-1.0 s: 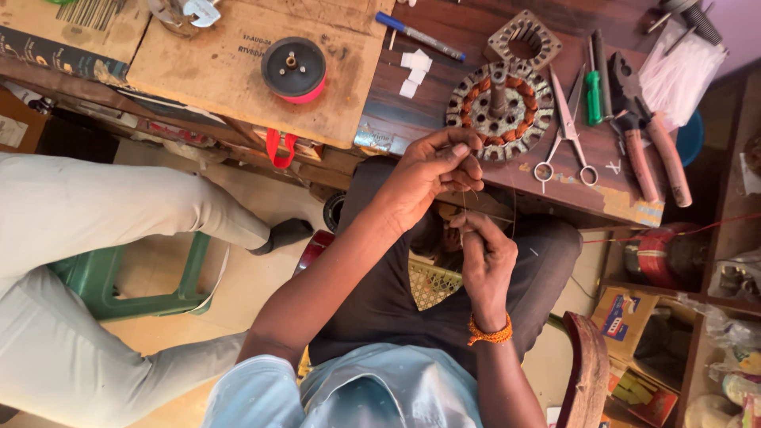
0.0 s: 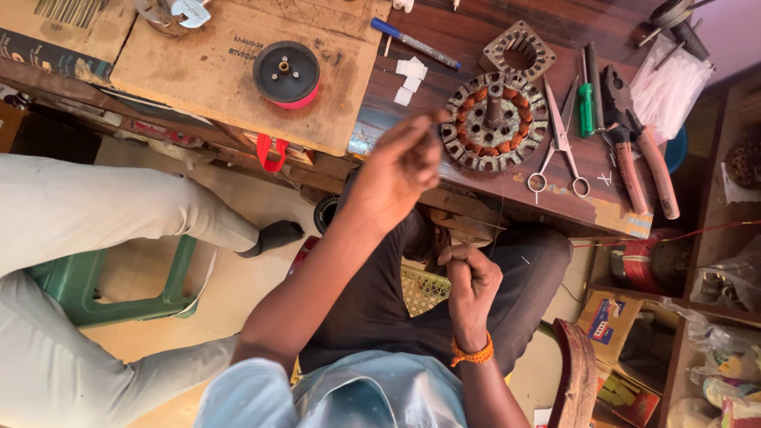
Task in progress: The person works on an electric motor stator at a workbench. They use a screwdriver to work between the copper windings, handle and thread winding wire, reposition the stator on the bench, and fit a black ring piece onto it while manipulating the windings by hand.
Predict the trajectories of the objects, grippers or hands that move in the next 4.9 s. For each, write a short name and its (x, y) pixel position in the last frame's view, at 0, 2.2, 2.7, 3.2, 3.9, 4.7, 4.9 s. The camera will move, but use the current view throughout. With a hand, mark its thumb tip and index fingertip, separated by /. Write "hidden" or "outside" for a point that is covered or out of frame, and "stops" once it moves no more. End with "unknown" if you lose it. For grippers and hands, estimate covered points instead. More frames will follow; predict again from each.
thin copper winding wire: (476, 221) (478, 222) hidden hidden (488, 286) (497, 270) (486, 271)
left hand: (420, 123)/(443, 118) (464, 277)/(467, 268) (470, 277)/(464, 271) (469, 285)/(476, 281) (462, 279)/(466, 271) (456, 289)/(458, 282) (465, 292)/(468, 286)

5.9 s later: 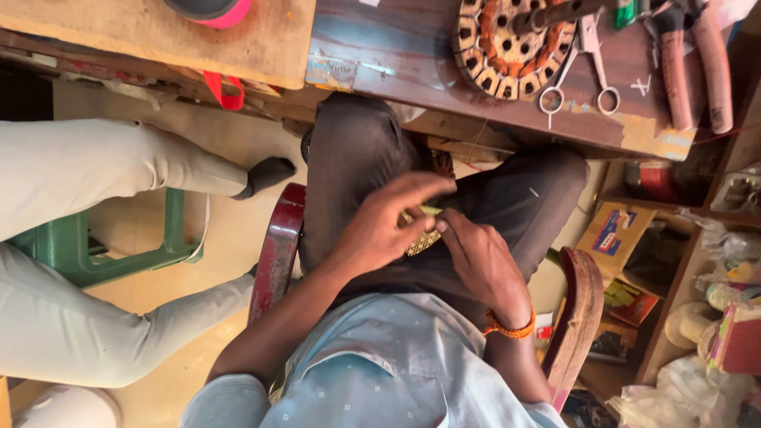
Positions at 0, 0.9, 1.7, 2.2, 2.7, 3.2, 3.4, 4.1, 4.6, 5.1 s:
steel scissors: (585, 50) (585, 50) (585, 50) (585, 50) (585, 50) (585, 50) (585, 50) (585, 50) (574, 92) (627, 249)
thin copper winding wire: (447, 204) (456, 205) (470, 212) (482, 208) (495, 182) (509, 165) (507, 152) (480, 208) (476, 219) (491, 222)
left hand: (434, 216)/(445, 194) (420, 192)/(426, 195) (450, 189)/(454, 193) (475, 205)/(468, 194) (478, 188)/(477, 174) (458, 140)/(494, 128) (471, 155)/(495, 142) (470, 296)/(489, 288) (478, 334)/(498, 328) (482, 227)/(483, 226)
right hand: (441, 227)/(443, 223) (465, 234)/(468, 224) (515, 238)/(503, 224) (481, 231)/(496, 211) (564, 232)/(566, 229) (684, 252)/(643, 259) (684, 257)/(654, 272) (681, 168)/(652, 175) (562, 150)/(609, 112) (534, 290)/(546, 263)

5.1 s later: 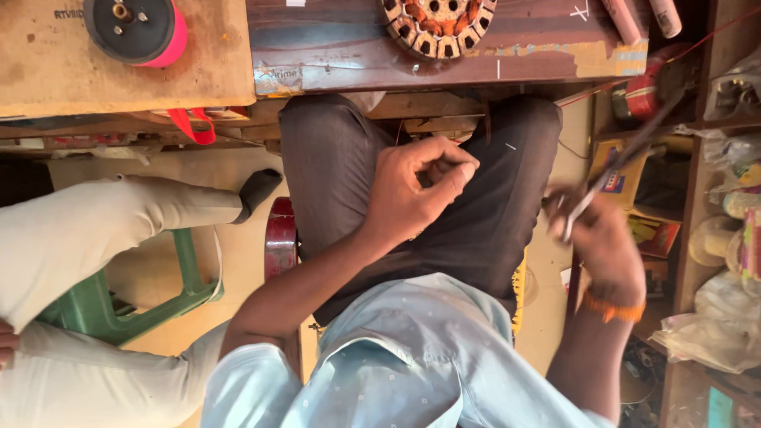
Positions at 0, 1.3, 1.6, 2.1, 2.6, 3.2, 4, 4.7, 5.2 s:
steel scissors: (621, 160) outside outside outside stops
thin copper winding wire: (476, 163) (433, 178) (454, 170) (468, 161) (487, 168) (524, 154) (545, 130) (545, 121) (523, 122)
left hand: (469, 170)/(469, 169) (428, 198)/(432, 188) (424, 200)/(433, 197) (450, 203)/(458, 203) (485, 203)/(492, 207) (535, 207)/(542, 213) (591, 192)/(596, 199) (492, 0)/outside outside
right hand: (541, 225)/(547, 197) (592, 37)/outside outside (477, 230)/(471, 188) (499, 213)/(503, 205) (563, 223)/(552, 211) (606, 216)/(593, 200) (640, 181)/(624, 181) (622, 142)/(604, 140)

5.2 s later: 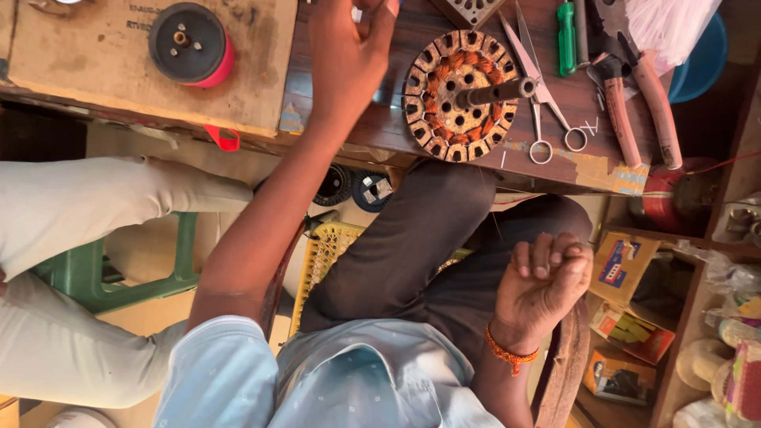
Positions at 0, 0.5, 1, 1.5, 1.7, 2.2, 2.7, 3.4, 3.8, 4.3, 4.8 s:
thin copper winding wire: (496, 224) (508, 165) (504, 167) (495, 163) (492, 161) (491, 162) (490, 161) (487, 161) (489, 155) (487, 158) (503, 190)
left hand: outside (363, 70)/(358, 43) (442, 182)/(479, 174) (453, 156)/(463, 122) (462, 160)/(464, 119) (465, 161)/(465, 120) (465, 158)/(465, 116) (466, 159)/(458, 113) (467, 155)/(472, 130) (467, 157)/(470, 136) (465, 161)/(461, 153)
right hand: (581, 271)/(567, 263) (552, 178)/(549, 187) (542, 144)/(543, 154) (526, 155)/(531, 161) (519, 154)/(526, 163) (501, 152)/(521, 163) (498, 154)/(519, 157) (490, 150)/(515, 159) (498, 152)/(509, 153) (498, 159)/(504, 151) (511, 215)/(525, 185)

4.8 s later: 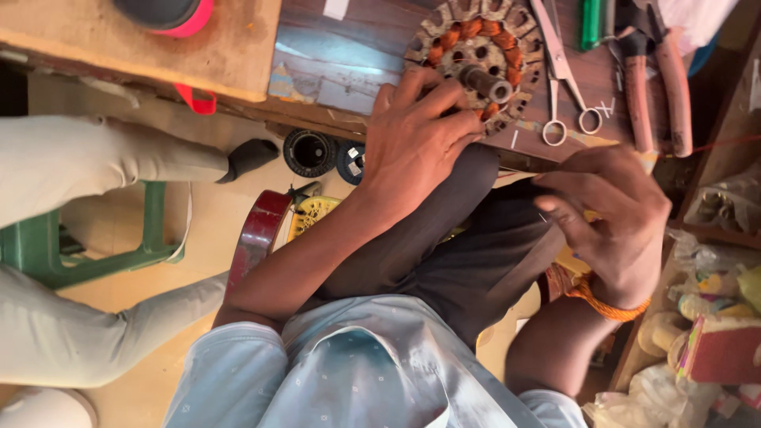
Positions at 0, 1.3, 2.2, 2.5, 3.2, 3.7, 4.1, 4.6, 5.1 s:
round motor stator with copper windings and shaft: (473, 65) (454, 73) (453, 69) (450, 67) stops
thin copper winding wire: (517, 174) (497, 188) hidden hidden (484, 172) (497, 175) (487, 177) (496, 174) (496, 170)
left hand: (475, 140)/(472, 131) (460, 136)/(460, 135) (455, 135)/(464, 130) stops
right hand: (523, 200)/(540, 170) (497, 232)/(508, 206) (465, 257)/(457, 220) (527, 195)/(537, 169) (498, 196)/(526, 140) (526, 188)/(567, 161) (502, 189)/(533, 149) (513, 187)/(539, 147) (519, 192)/(547, 147)

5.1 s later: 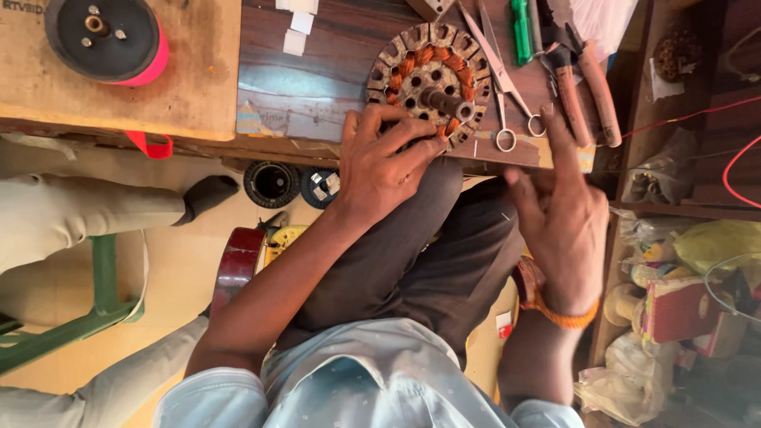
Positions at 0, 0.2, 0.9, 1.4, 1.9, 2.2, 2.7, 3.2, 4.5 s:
round motor stator with copper windings and shaft: (428, 87) (429, 86) (429, 91) (428, 87) (430, 90) (442, 104) stops
thin copper winding wire: (479, 174) (484, 174) (504, 178) (456, 133) (504, 193) (495, 172) (477, 131) (491, 154) (458, 209)
left hand: (435, 149)/(442, 144) (435, 149)/(443, 144) (438, 149)/(443, 143) (435, 155)/(442, 140) (438, 149)/(442, 144) (418, 154)/(416, 151) (380, 158)/(356, 118) (374, 103)/(357, 44) (448, 249)/(429, 180)
right hand: (504, 190)/(522, 146) (451, 251)/(448, 224) (548, 197)/(557, 177) (454, 153)/(459, 145) (544, 245)/(547, 262) (675, 300)/(657, 308) (489, 123)/(486, 107) (539, 158)/(530, 159) (497, 228)/(485, 225)

